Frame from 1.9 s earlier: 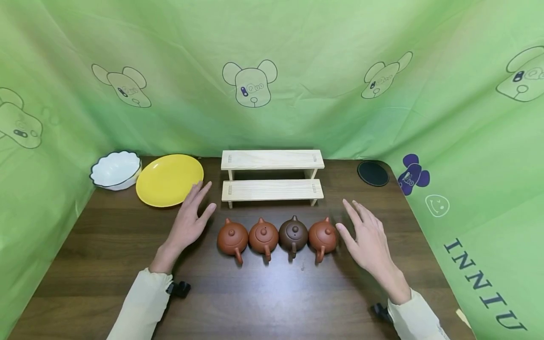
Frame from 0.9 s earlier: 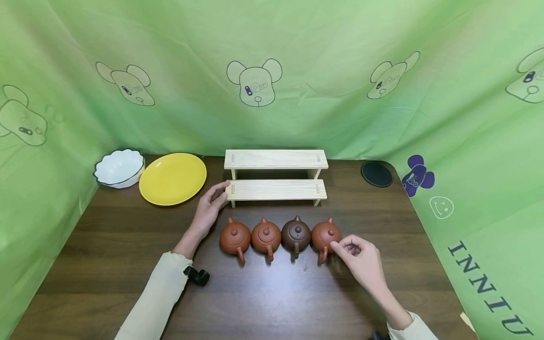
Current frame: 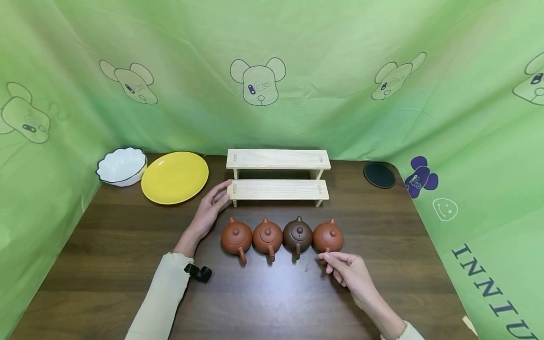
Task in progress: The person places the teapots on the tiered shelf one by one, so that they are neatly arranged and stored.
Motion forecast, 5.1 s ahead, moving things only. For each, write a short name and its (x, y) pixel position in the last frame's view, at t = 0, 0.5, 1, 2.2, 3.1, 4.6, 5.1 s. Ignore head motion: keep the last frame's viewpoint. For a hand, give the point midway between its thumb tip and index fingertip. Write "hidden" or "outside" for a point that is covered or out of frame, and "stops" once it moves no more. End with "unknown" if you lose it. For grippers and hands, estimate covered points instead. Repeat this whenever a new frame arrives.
reddish-brown clay teapot: (328, 238) (328, 237) (329, 236) (323, 207) (296, 188) (269, 157) (265, 153)
right hand: (326, 258) (328, 259) (330, 255) (326, 227) (296, 208) (267, 171) (262, 165)

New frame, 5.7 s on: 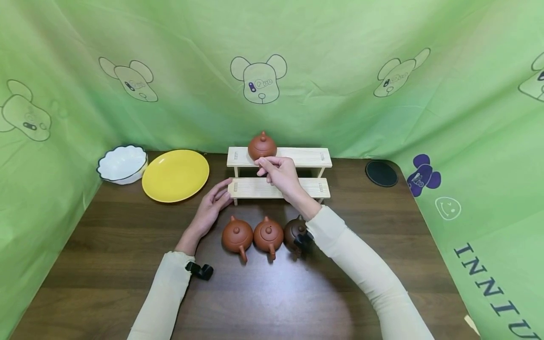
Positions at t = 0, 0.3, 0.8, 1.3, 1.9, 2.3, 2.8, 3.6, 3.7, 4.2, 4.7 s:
right hand: (260, 160) (260, 160) (260, 161) (263, 162) (281, 172) (286, 187) (294, 210) (309, 239) (310, 243) (309, 253) (305, 255)

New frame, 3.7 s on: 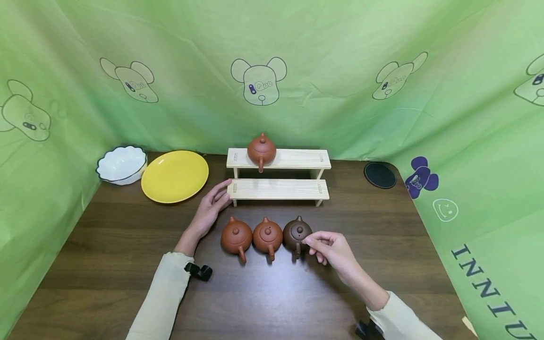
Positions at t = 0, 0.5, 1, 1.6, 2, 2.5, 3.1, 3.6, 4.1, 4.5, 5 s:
dark brown clay teapot: (298, 235) (298, 235) (298, 235) (298, 235) (298, 235) (299, 233) (300, 227) (306, 213) (305, 200) (306, 188) (310, 173)
right hand: (309, 244) (308, 253) (304, 256) (300, 256) (299, 255) (301, 252) (305, 246) (311, 232) (313, 217) (313, 202) (319, 186)

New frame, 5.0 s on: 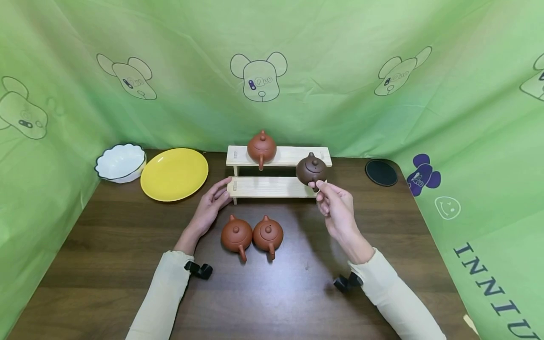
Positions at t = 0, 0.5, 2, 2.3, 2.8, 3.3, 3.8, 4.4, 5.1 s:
dark brown clay teapot: (311, 171) (310, 162) (302, 151) stops
right hand: (320, 184) (316, 172) (305, 160) (306, 161) (307, 161) (311, 162) (315, 166) (312, 182) (308, 196)

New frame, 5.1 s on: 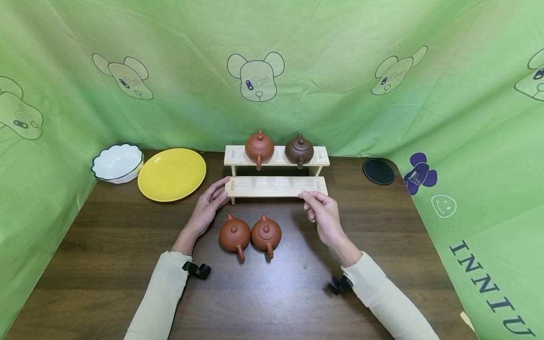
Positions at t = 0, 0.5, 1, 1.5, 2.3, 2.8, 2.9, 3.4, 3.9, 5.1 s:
right hand: (306, 195) (301, 203) (296, 213) (292, 220) (285, 241) (279, 251) (279, 252) (274, 256) (269, 256) (271, 250)

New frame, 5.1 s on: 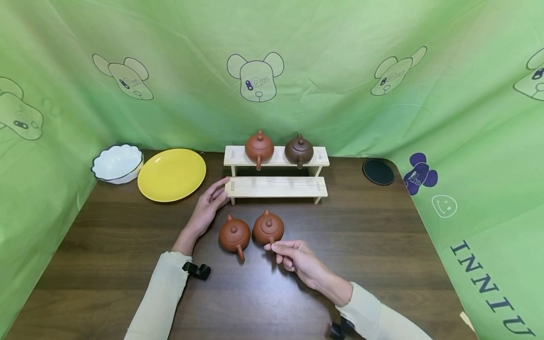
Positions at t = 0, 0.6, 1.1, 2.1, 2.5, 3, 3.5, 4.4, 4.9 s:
reddish-brown clay teapot: (269, 229) (269, 216) (268, 205) (262, 190) (258, 186) (256, 181) stops
right hand: (271, 250) (270, 237) (268, 224) (261, 205) (256, 199) (253, 195) (252, 192) (259, 195) (265, 204)

